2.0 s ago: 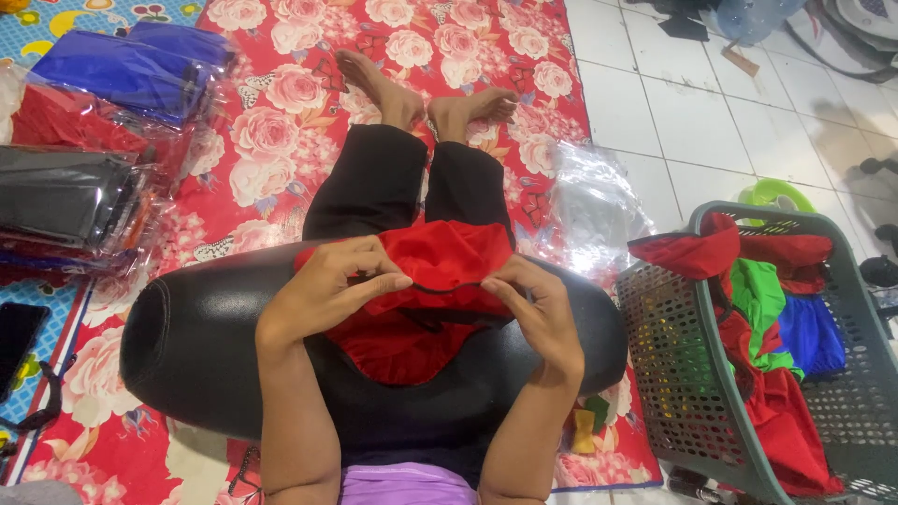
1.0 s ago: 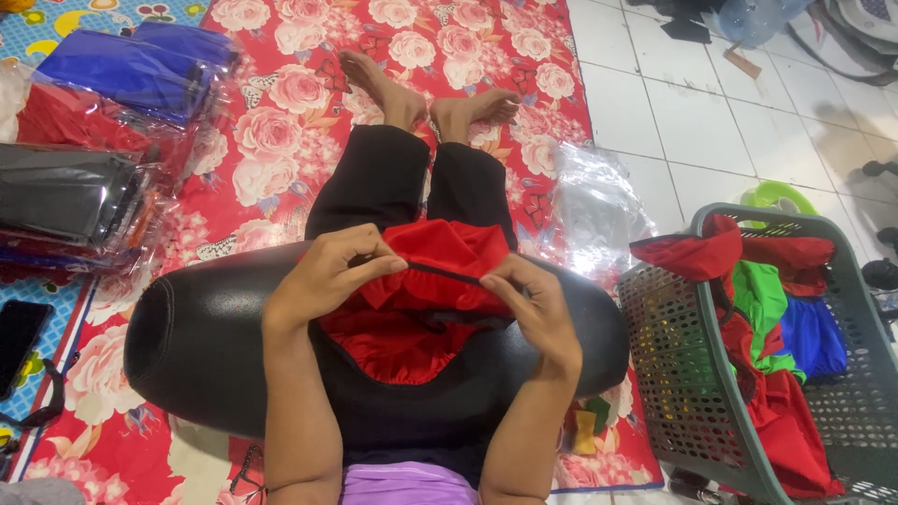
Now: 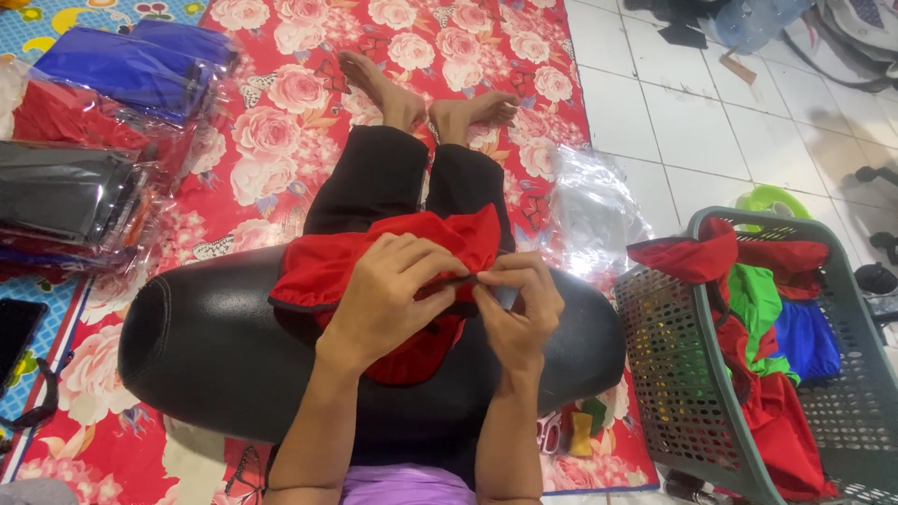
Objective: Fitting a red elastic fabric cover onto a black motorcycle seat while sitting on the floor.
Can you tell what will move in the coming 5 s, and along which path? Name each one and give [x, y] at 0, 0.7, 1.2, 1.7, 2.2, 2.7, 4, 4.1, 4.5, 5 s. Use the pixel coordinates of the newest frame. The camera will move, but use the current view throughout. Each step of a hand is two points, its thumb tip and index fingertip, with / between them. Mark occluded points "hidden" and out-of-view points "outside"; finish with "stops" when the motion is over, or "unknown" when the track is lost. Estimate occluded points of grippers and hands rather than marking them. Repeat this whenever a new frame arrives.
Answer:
red elastic fabric seat cover: [421, 252] [436, 282] [433, 286] [436, 271] [433, 275] [438, 281] [434, 299] [431, 304] [422, 304] [422, 306]
left hand: [458, 273]/[467, 269] [403, 254]/[403, 264] [393, 244]/[393, 246] [382, 246]/[379, 249] [359, 245]/[350, 251] [380, 256]/[376, 257] [409, 279]/[403, 293] [405, 269]/[397, 288] [366, 237]/[348, 277] [369, 239]/[350, 276]
right hand: [477, 270]/[480, 274] [502, 265]/[505, 266] [460, 298]/[465, 289] [512, 262]/[514, 264] [537, 265]/[541, 266] [515, 268]/[515, 265] [511, 268]/[483, 305] [503, 261]/[487, 296] [509, 248]/[508, 273] [508, 248]/[510, 274]

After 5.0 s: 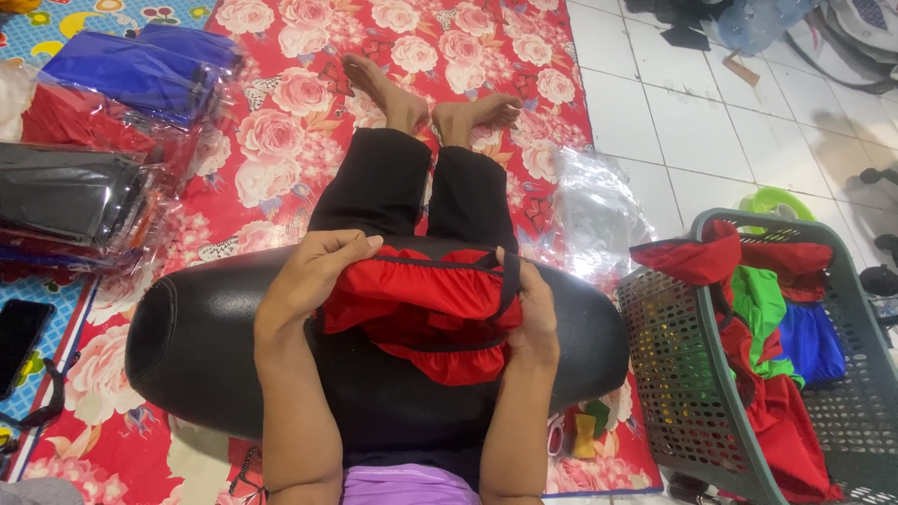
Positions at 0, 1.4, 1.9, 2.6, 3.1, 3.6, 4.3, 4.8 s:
red elastic fabric seat cover: [424, 306] [454, 275] [453, 281] [417, 288] [398, 313] [405, 315] [430, 298] [429, 265]
left hand: [371, 240]/[353, 276] [296, 205]/[283, 211] [241, 223]/[229, 214] [75, 287]/[63, 241] outside [14, 322]/[34, 368] [58, 286]/[73, 261] [95, 252]/[79, 174]
right hand: [510, 248]/[511, 274] [632, 276]/[636, 272] [659, 286]/[674, 281] [713, 328]/[721, 301] [735, 357]/[730, 353] [746, 310]/[758, 294] [721, 322]/[767, 270] [723, 311]/[760, 267]

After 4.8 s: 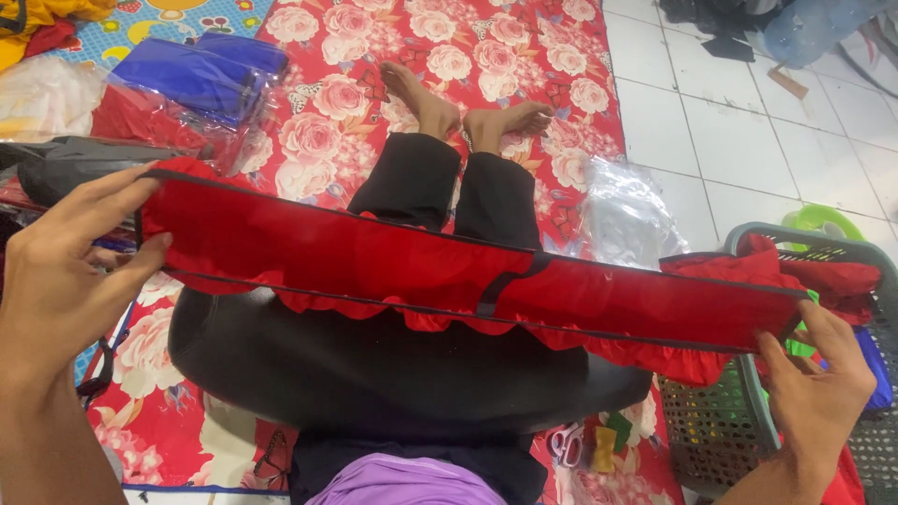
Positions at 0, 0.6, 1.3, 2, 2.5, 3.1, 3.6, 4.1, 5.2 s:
red elastic fabric seat cover: [456, 276] [501, 177] [451, 239] [457, 253] [437, 290] [420, 295] [418, 301] [404, 299] [422, 327]
left hand: [157, 246]/[151, 177] [156, 67]/[175, 9] [229, 207]/[261, 179] [167, 199]/[178, 168] [174, 274]/[171, 250] [191, 320]/[184, 310] [197, 332]/[191, 326] [156, 333]/[164, 339] [161, 340]/[176, 329]
right hand: [759, 344]/[800, 300] [769, 274]/[774, 229] [677, 312]/[648, 279] [731, 316]/[735, 298] [701, 386]/[709, 381] [645, 413]/[647, 406] [637, 415]/[636, 407] [641, 404]/[628, 398] [659, 352]/[648, 336]

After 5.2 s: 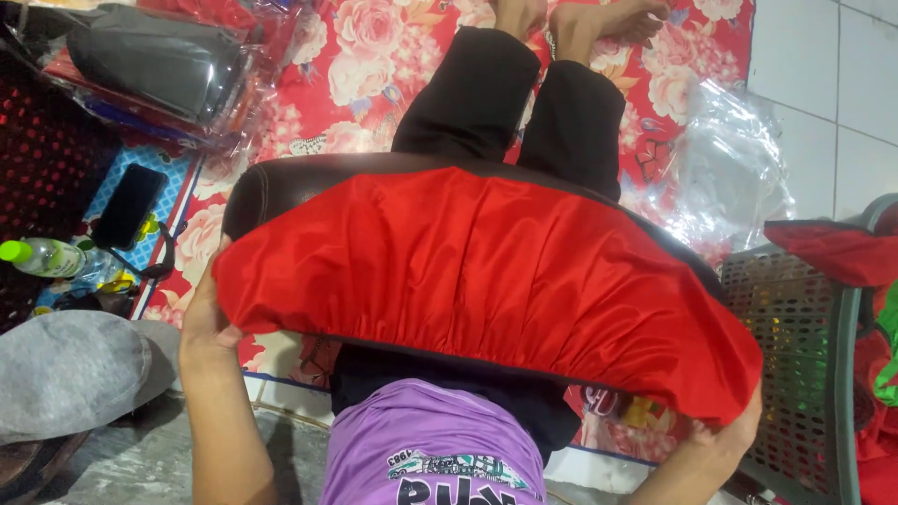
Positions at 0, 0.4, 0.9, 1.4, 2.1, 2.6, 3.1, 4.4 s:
red elastic fabric seat cover: [484, 274] [496, 217] [469, 229] [470, 232] [468, 231] stops
left hand: [227, 249]/[240, 240] [209, 202]/[220, 195] [224, 206]/[228, 197] [233, 166]/[232, 156] [221, 172]/[220, 176] [218, 246]/[225, 248] [219, 257]/[224, 261] [206, 257]/[214, 258]
right hand: [754, 342]/[744, 322] [829, 326]/[817, 302] [732, 320]/[720, 309] [713, 326]/[702, 308] [702, 322]/[692, 315] [698, 321]/[690, 312] [693, 321]/[686, 314] [682, 315]/[674, 315]

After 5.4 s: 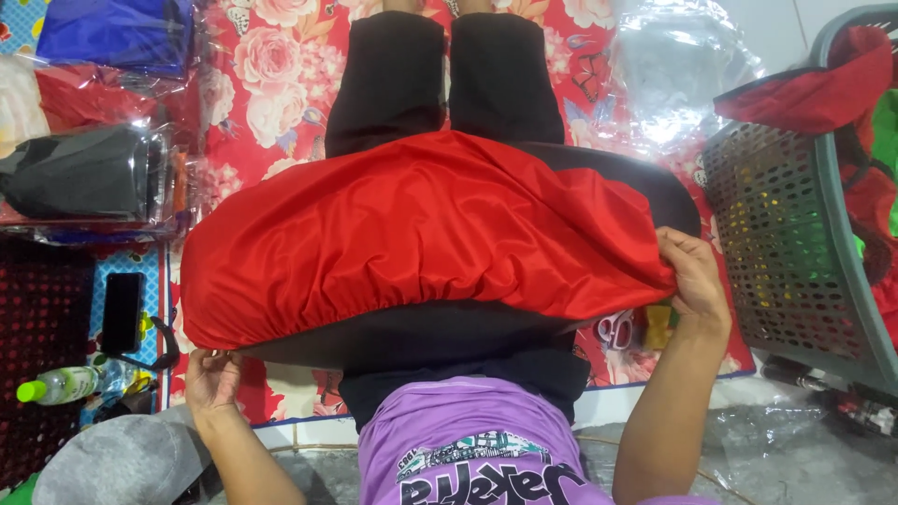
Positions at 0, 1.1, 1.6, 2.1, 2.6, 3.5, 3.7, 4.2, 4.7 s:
left hand: [207, 346]/[205, 345] [206, 346]/[212, 339] [212, 340]/[224, 333] [223, 338]/[238, 327] [176, 318]/[201, 306] [184, 270]/[198, 274] [191, 271]/[198, 276] [188, 268]/[195, 284] [218, 211]/[215, 220]

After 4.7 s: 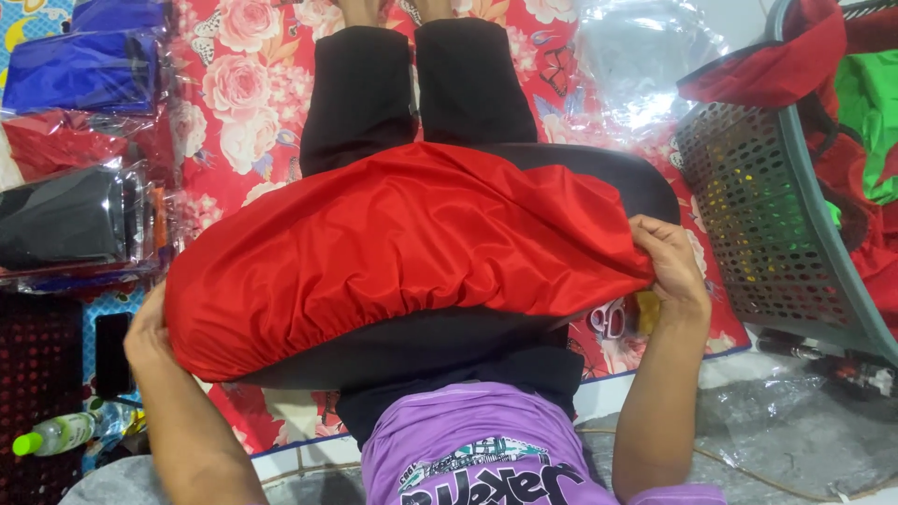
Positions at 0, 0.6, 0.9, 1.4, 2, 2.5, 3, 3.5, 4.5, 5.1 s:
red elastic fabric seat cover: [403, 245] [402, 247] [405, 252] [407, 255] [407, 255] [404, 253] [409, 257] [413, 256] [439, 248] [444, 256]
left hand: [192, 239]/[191, 249] [192, 256]/[189, 255] [195, 265]/[210, 261] [187, 261]/[200, 259] [183, 269]/[189, 261] [190, 256]/[183, 250] [199, 261]/[197, 256] [202, 264]/[205, 259] [216, 362]/[198, 363] [429, 352]/[430, 353]
right hand: [631, 226]/[624, 234] [633, 234]/[621, 228] [635, 235]/[624, 230] [640, 237]/[630, 233] [641, 233]/[633, 229] [639, 234]/[628, 225] [636, 235]/[626, 231] [641, 237]/[635, 244] [728, 202]/[716, 198] [720, 205]/[706, 203]

